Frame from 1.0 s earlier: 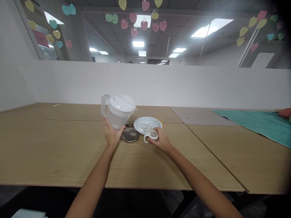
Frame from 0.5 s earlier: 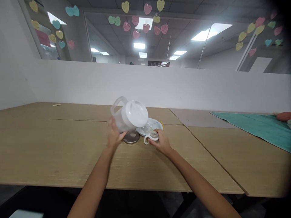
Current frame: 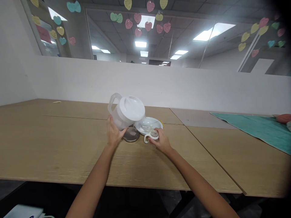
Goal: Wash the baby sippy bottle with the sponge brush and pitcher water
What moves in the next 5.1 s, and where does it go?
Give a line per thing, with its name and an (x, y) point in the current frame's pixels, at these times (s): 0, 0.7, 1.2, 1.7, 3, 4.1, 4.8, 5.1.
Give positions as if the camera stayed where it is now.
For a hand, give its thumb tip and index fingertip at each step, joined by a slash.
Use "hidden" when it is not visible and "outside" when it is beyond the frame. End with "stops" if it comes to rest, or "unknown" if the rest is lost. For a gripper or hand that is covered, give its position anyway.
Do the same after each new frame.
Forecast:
translucent plastic pitcher with white lid: (128, 113) (109, 114) hidden hidden (108, 117) stops
yellow sponge brush with green handle: (163, 124) (163, 124) (163, 124) (163, 124) (167, 121) (153, 128) (159, 122) (159, 122)
small clear bottle nipple: hidden hidden hidden hidden (144, 122) (130, 119) (132, 124) hidden
left hand: (128, 127)/(111, 116) (119, 125)/(100, 120) unknown
right hand: (150, 138)/(154, 130) (153, 138)/(159, 128) (160, 136)/(162, 128) (161, 133)/(162, 126) (172, 128)/(169, 129) (160, 131)/(159, 131) (165, 127)/(165, 129) (165, 127)/(165, 128)

